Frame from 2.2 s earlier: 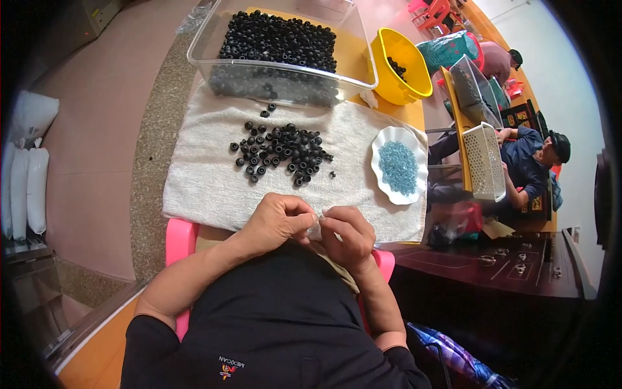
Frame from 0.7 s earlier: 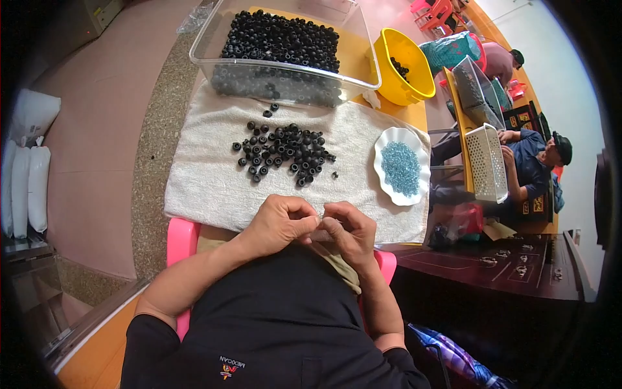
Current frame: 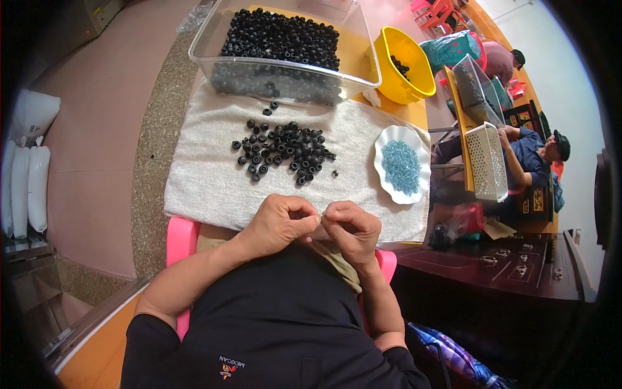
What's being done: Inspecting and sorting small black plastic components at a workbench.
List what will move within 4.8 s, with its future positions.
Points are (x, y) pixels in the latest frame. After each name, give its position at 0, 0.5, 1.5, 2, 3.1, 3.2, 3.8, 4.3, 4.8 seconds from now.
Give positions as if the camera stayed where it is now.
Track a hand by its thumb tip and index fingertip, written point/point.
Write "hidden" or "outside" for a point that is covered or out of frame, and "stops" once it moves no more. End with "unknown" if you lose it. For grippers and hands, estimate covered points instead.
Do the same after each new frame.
left hand: (317, 220)/(318, 222) (317, 220)/(317, 222) (316, 220)/(316, 223) (315, 220)/(316, 223) (319, 225)/(318, 228) (319, 225)/(318, 228) (320, 221)/(322, 220) (317, 219)/(322, 211) (315, 216)/(320, 209)
right hand: (327, 222)/(328, 215) (327, 219)/(328, 214) (325, 219)/(322, 210) (327, 219)/(327, 211) (350, 216)/(350, 199) (342, 219)/(341, 203) (336, 215)/(333, 210) (349, 196)/(349, 190) (352, 192)/(349, 184)

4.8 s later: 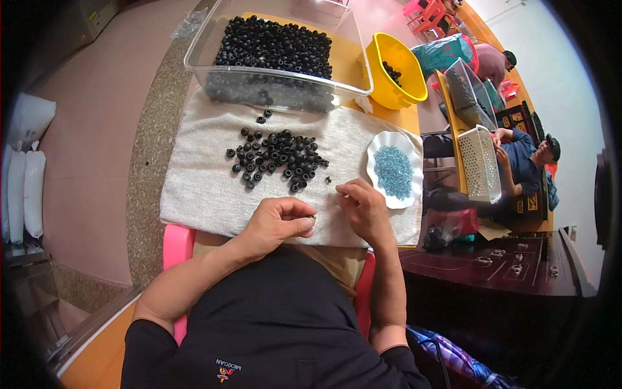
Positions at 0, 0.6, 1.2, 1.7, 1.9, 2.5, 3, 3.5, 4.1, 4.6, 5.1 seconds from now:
small black plastic ring: (314, 217) (313, 217) (315, 214) (311, 197) (309, 191) (313, 201) (316, 209) (318, 208) (317, 198) (320, 202) (319, 204)
tiny translucent blue insert: hidden hidden hidden (336, 193) (334, 189) (316, 200) (318, 208) hidden hidden hidden hidden
left hand: (310, 222)/(315, 215) (310, 222)/(314, 214) (311, 221)/(314, 214) (307, 198)/(308, 192) (306, 194)/(307, 187) (310, 203)/(311, 198) (314, 210)/(318, 204) (314, 207)/(317, 204) (312, 200)/(314, 196) (315, 205)/(315, 200) (316, 206)/(320, 199)
right hand: (346, 198)/(342, 190) (338, 211)/(333, 200) (346, 208)/(340, 196) (336, 197)/(336, 194) (336, 194)/(333, 189) (320, 209)/(317, 201) (323, 212)/(321, 207) (321, 211)/(319, 205) (318, 213)/(318, 194) (332, 186)/(331, 179) (323, 193)/(320, 184)

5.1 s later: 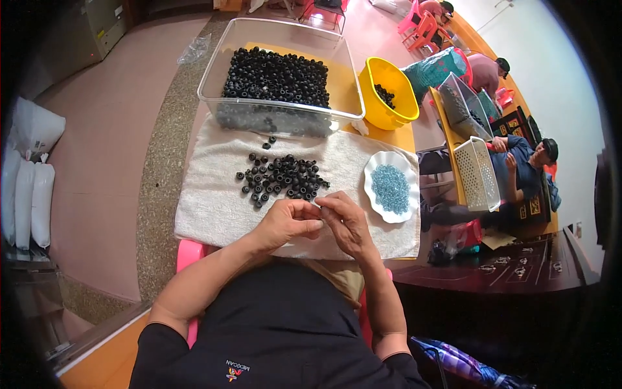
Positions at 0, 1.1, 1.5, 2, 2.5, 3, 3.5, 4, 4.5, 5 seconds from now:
small black plastic cap: (320, 205) (325, 220) (324, 224) (323, 223) (321, 217) (323, 218) (321, 222) hidden hidden hidden
right hand: (325, 211)/(321, 203) (327, 225)/(328, 221) (327, 229)/(326, 227) (325, 229)/(324, 224) (323, 223)/(325, 214) (319, 227)/(328, 212) (317, 229)/(323, 214) (384, 169)/(389, 159) (396, 132)/(398, 123) (324, 192)/(322, 185)

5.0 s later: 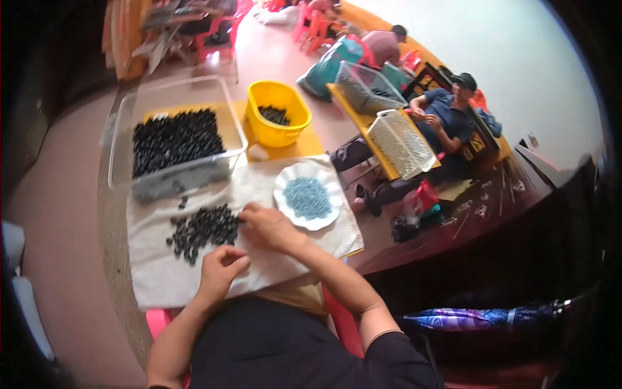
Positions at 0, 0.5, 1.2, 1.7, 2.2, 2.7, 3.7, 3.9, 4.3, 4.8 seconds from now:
small black plastic ring: hidden hidden hidden hidden (263, 216) (250, 249) stops
right hand: (250, 226)/(246, 220) (252, 224)/(250, 222) (246, 229)/(238, 220) (255, 219)/(251, 211) (266, 212)/(259, 211) (253, 250)/(246, 245) (255, 261)/(251, 250) (287, 243)/(284, 235) (315, 230)/(315, 218) (309, 228)/(311, 214)

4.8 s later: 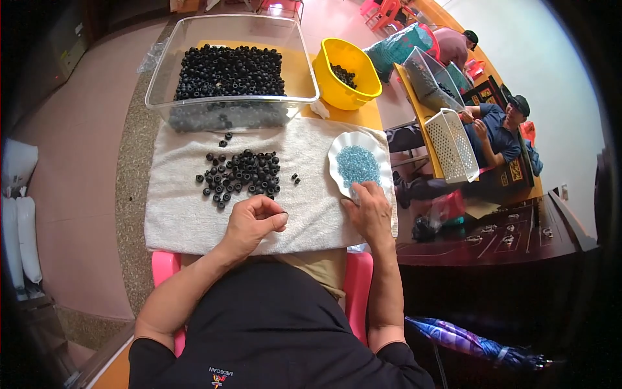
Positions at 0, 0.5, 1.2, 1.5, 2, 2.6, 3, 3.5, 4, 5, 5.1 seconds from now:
small black plastic ring: (286, 213) (286, 213) (286, 213) (285, 213) (286, 214) (292, 221) (293, 222) (293, 222) (295, 223) stops
tiny translucent blue insert: hidden hidden hidden (350, 197) (336, 193) (293, 220) (293, 221) (292, 221) hidden hidden hidden
right hand: (350, 201)/(356, 186) (350, 202)/(356, 187) (351, 200)/(356, 190) (351, 201)/(354, 194) (340, 202)/(339, 194) (295, 223)/(291, 220) (296, 224)/(293, 221) (294, 225)/(290, 226) (297, 225)/(294, 222) (301, 224)/(297, 224) (301, 225)/(299, 224)

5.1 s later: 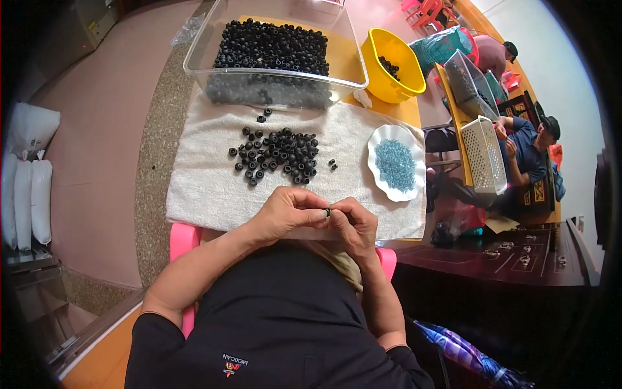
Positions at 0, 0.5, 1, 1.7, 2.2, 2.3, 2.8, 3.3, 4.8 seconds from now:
small black plastic cap: (333, 166) (333, 166) (335, 167) (334, 176) (333, 183) (333, 188) (329, 209) (328, 205) (326, 205)
right hand: (333, 213)/(330, 211) (326, 219)/(327, 205) (341, 173)/(341, 167) (334, 182)/(335, 179) (338, 187)/(336, 182) (339, 193)/(336, 188) (334, 212)/(331, 209) (330, 209)/(332, 204) (323, 214)/(329, 204)

